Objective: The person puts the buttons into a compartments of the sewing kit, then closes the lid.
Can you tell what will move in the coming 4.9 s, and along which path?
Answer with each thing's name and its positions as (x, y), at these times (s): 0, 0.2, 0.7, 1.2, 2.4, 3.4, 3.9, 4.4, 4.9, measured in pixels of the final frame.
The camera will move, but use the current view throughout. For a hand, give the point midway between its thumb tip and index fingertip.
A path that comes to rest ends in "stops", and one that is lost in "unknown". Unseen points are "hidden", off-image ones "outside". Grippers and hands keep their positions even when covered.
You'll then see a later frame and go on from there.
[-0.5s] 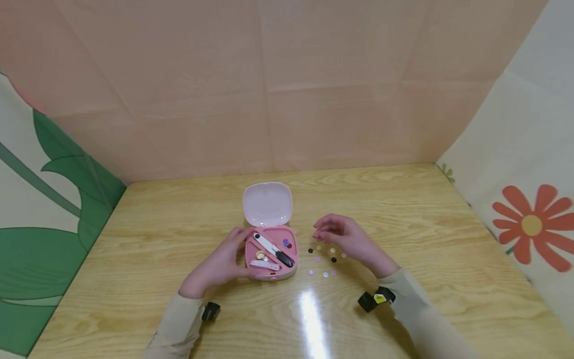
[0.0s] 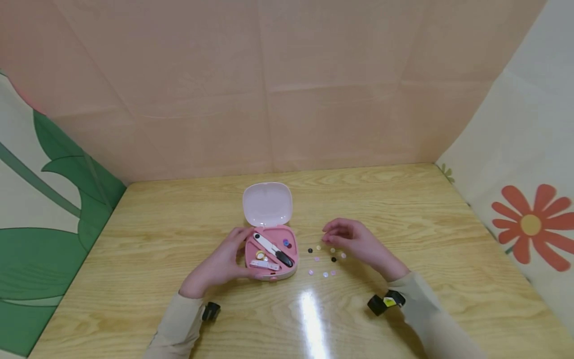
small white button: (343, 255) (343, 255) (343, 255) (343, 255) (343, 255) (343, 254) (340, 247) (327, 243) (315, 238)
right hand: (337, 236) (342, 236) (351, 240) (354, 247) (354, 251) (354, 251) (349, 243) (337, 238) (325, 234)

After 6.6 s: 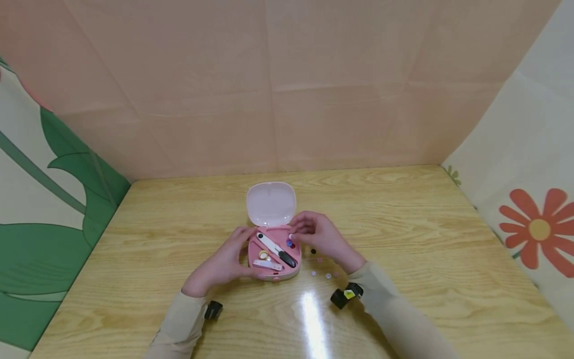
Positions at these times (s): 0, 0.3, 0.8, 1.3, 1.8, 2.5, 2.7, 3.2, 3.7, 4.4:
right hand: (301, 232) (298, 232) (297, 233) (298, 232) (299, 233) (306, 231) (314, 230) (336, 230) (348, 232) (352, 239)

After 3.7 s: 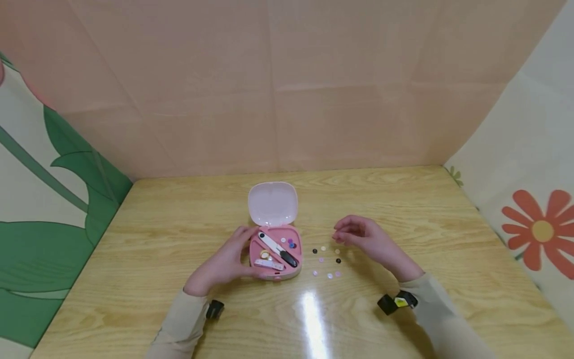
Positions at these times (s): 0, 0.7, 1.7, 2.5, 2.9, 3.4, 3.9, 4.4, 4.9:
right hand: (349, 233) (353, 240) (351, 248) (348, 249) (347, 249) (347, 250) (350, 249) (350, 244) (349, 241)

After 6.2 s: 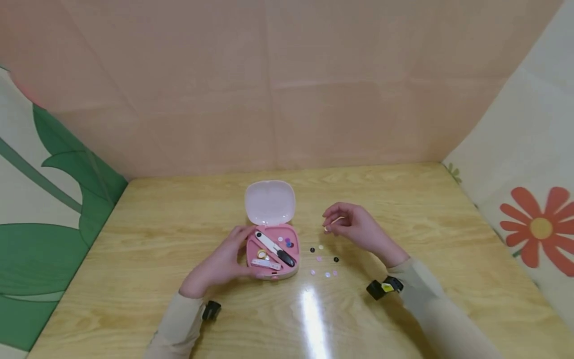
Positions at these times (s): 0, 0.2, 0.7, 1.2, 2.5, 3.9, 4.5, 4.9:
small pale yellow button: (326, 228) (324, 228) (308, 234) (297, 236) (287, 237) stops
right hand: (337, 224) (335, 221) (318, 228) (307, 230) (296, 232) (335, 234) (345, 248) (347, 253)

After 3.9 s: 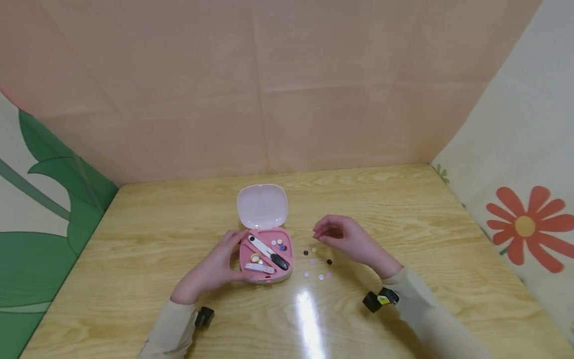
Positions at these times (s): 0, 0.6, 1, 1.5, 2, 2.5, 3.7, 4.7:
small black button: (329, 261) (329, 261) (329, 261) (329, 261) (329, 261) (328, 261) (331, 253) (329, 243)
right hand: (327, 236) (338, 250) (340, 254) (338, 257) (337, 257) (337, 257) (341, 250) (339, 235)

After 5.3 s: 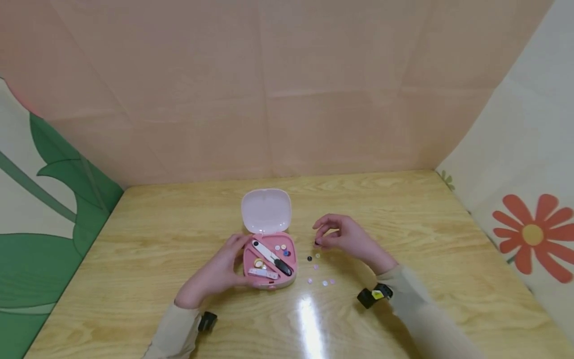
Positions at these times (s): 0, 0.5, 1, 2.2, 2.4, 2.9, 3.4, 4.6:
small black button: (317, 243) (296, 241) (285, 241) (281, 240) stops
right hand: (327, 234) (306, 234) (296, 235) (297, 235) (299, 236) (321, 237) (331, 240) (332, 252)

